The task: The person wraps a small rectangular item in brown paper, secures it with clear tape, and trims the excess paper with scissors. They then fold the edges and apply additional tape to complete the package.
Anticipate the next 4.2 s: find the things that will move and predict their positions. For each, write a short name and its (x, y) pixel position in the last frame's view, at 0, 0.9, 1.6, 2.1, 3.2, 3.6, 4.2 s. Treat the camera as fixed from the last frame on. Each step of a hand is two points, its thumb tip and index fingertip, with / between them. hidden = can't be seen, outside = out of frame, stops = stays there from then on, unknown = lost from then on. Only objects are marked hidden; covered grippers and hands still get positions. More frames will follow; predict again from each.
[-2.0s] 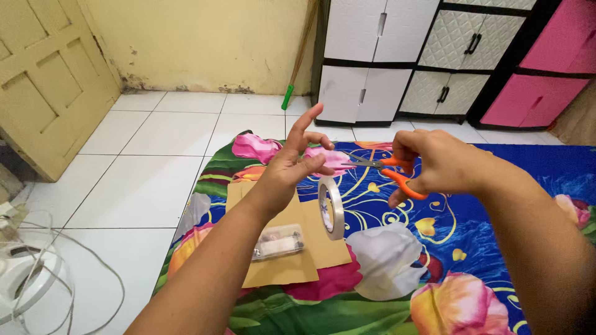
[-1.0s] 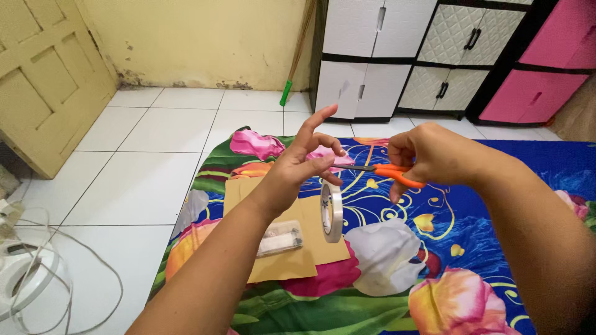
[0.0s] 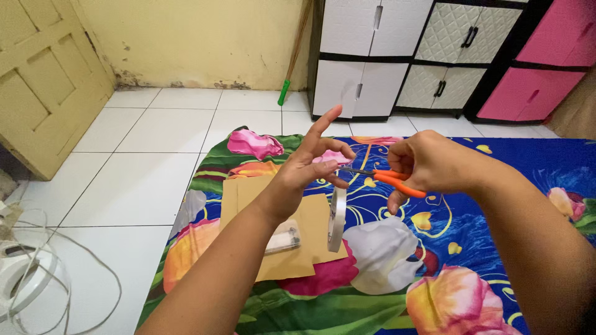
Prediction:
orange-handled scissors: (382, 177) (381, 225) (367, 250) (365, 263) (279, 235) stops
roll of clear tape: (337, 218) (357, 219) (398, 238) (385, 245) stops
printed brown wrapping paper: (284, 259) (284, 259) (284, 259) (284, 259) (245, 211) (248, 212) (253, 213)
left hand: (334, 164)/(340, 109) (357, 215)/(353, 157) (272, 217)/(273, 189) (205, 222)/(222, 202) (260, 237)/(233, 178) (261, 219)/(240, 174) (268, 244)/(230, 199)
right hand: (386, 213)/(406, 181) (354, 239)/(366, 224) (370, 261)/(385, 250) (387, 273)/(392, 266) (285, 239)/(289, 235) (285, 239)/(297, 232) (287, 238)/(292, 225)

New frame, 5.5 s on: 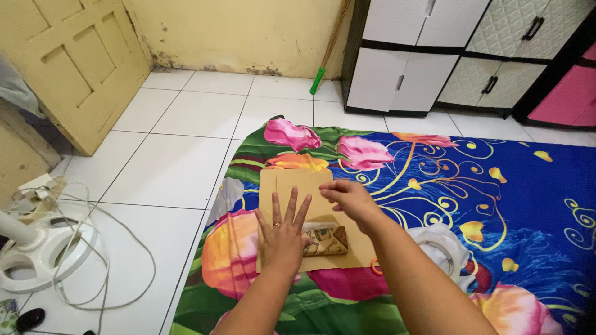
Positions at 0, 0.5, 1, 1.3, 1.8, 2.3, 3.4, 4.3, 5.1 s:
printed brown wrapping paper: (312, 216) (310, 213) (308, 212) (309, 210) (309, 204) stops
left hand: (310, 243)/(309, 194) (309, 241)/(308, 195) (311, 241)/(303, 193) (311, 239)/(289, 193) (312, 237)/(301, 207) (310, 240)/(296, 217) stops
right hand: (324, 192)/(320, 190) (320, 190)/(304, 192) (322, 182)/(318, 182) (321, 215)/(320, 220) (318, 227)/(321, 226) (312, 231)/(318, 230) (317, 226)/(321, 230) (315, 227)/(319, 232) (312, 226)/(316, 231)

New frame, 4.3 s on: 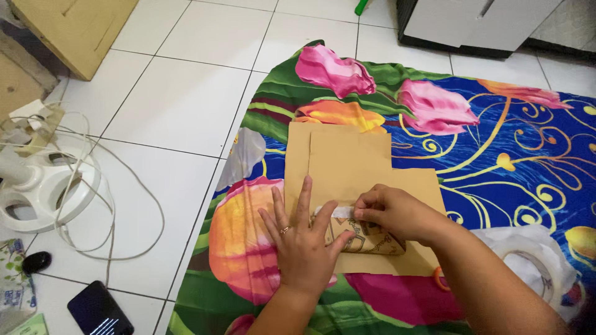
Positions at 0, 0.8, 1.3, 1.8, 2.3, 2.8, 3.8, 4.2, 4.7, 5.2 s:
printed brown wrapping paper: (351, 191) (349, 190) (350, 191) (349, 192) (349, 192) (351, 193) (370, 205) (353, 196) (357, 193) (375, 204)
left hand: (351, 236)/(333, 205) (349, 237)/(336, 208) (350, 237)/(339, 209) (349, 236)/(340, 218) (346, 238)/(338, 218) (350, 238)/(337, 221) (340, 263)/(345, 193) (341, 226)/(292, 178) (342, 232)/(341, 201) (341, 234)/(329, 176)
right hand: (356, 216)/(360, 220) (352, 214)/(355, 220) (348, 216)/(352, 219) (349, 216)/(352, 215) (344, 218)/(361, 219) (366, 220)/(391, 218) (431, 214)/(409, 201) (387, 176)/(401, 156) (390, 160)/(384, 155) (407, 189)/(386, 170)

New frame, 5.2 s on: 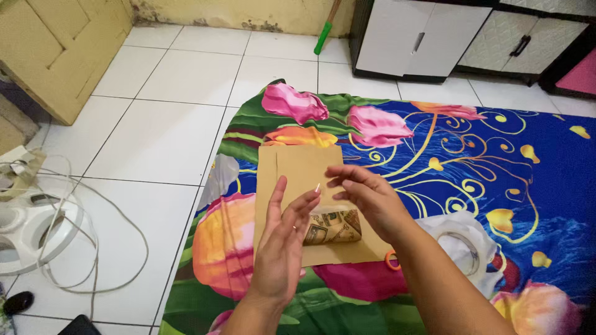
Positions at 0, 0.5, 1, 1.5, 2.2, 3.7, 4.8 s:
printed brown wrapping paper: (315, 194) (315, 194) (313, 199) (314, 200) (314, 201) (316, 194) (322, 205)
left hand: (291, 215)/(285, 179) (310, 236)/(302, 187) (335, 253)/(332, 226) (345, 265)/(334, 227) (349, 270)/(334, 228) (355, 246)/(341, 207) (275, 200)/(240, 146)
right hand: (345, 184)/(331, 173) (342, 205)/(339, 208) (344, 209)/(343, 213) (338, 218)/(338, 221) (337, 216)/(340, 220) (361, 197)/(369, 207) (334, 205)/(333, 210)

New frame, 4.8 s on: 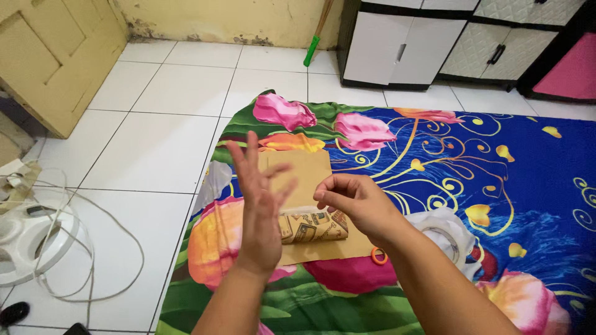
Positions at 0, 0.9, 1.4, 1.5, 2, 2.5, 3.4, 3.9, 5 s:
printed brown wrapping paper: (307, 197) (300, 194) (300, 194) (299, 194) (300, 195) (299, 194) (298, 191) (299, 193) (329, 188)
small clear plastic box: (303, 210) (303, 210) (303, 210) (303, 210) (303, 210) (303, 210) (303, 210) (303, 210) (327, 225)
left hand: (261, 187)/(229, 143) (273, 213)/(269, 184) (265, 212)/(260, 188) (267, 208)/(263, 188) (284, 226)/(273, 208) (284, 225)/(276, 212) (283, 224)/(276, 218) (284, 224)/(272, 220) (302, 226)/(324, 208)
right hand: (318, 196)/(318, 201) (292, 214)/(304, 218) (295, 213)/(306, 218) (294, 210)/(303, 215) (292, 215)/(293, 217) (289, 216)/(291, 217) (282, 219)/(297, 217) (296, 217)/(309, 215) (335, 215)/(333, 207)

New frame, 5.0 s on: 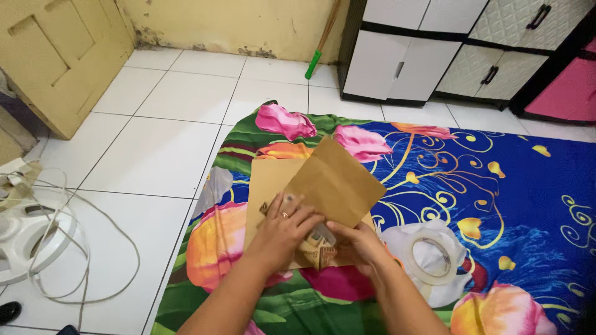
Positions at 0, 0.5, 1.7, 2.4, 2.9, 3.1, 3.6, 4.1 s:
orange-handled scissors: (380, 234) (380, 234) (401, 261) (462, 245) (430, 262) (433, 248) (420, 281) (464, 253)
printed brown wrapping paper: (326, 197) (369, 157) (366, 136) (376, 213) (359, 213) (364, 212) (381, 226) (372, 222)
small clear plastic box: (322, 233) (335, 168) (332, 150) hidden hidden hidden hidden hidden
left hand: (298, 233)/(320, 216) (326, 187)/(304, 161) (315, 156)/(307, 128) (371, 206)/(371, 182) (312, 182)/(354, 161) (333, 190)/(375, 191) (357, 200)/(390, 203) (362, 194)/(374, 187)
right hand: (331, 223)/(329, 215) (348, 192)/(340, 185) (403, 271)/(398, 249) (478, 263)/(448, 243) (405, 284)/(420, 259) (420, 275)/(413, 245) (369, 318)/(432, 267) (426, 258)/(441, 247)

